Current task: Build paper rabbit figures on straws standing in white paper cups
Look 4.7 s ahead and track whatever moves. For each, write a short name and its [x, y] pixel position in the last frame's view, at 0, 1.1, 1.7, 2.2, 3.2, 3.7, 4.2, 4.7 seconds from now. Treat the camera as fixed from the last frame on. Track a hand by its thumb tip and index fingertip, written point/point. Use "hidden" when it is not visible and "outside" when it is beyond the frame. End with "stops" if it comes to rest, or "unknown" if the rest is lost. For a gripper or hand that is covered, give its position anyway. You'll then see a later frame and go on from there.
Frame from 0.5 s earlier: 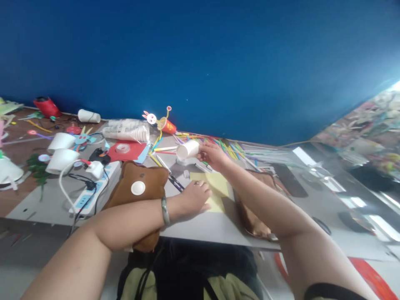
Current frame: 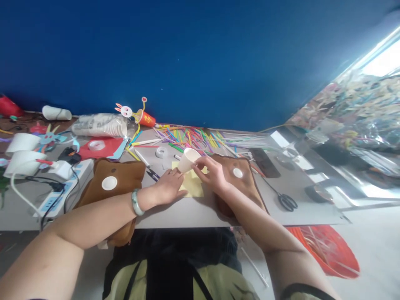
white paper cup: [188, 160] [186, 170] [185, 171] [180, 178] [179, 184] stops
left hand: [186, 190]/[184, 178] [178, 201]/[173, 193] [181, 181]/[182, 153] [180, 192]/[187, 173] [177, 198]/[179, 179] [177, 202]/[178, 180] stops
right hand: [194, 165]/[196, 166] [190, 178]/[189, 179] [189, 180]/[188, 180] [188, 188]/[185, 181] [192, 172]/[194, 175] [197, 170]/[195, 172] [193, 174]/[193, 174] [198, 172]/[197, 170]

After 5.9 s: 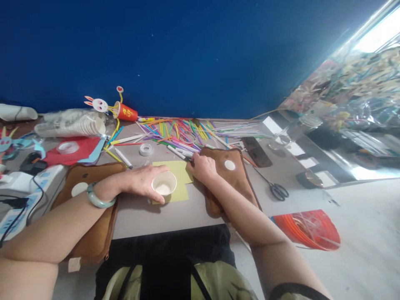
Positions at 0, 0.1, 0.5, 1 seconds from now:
left hand: [162, 201]/[168, 177] [162, 202]/[168, 178] [161, 205]/[169, 176] [171, 163]/[167, 161]
right hand: [190, 162]/[193, 161] [190, 163]/[193, 161] [186, 166]/[190, 162] [183, 162]/[184, 160]

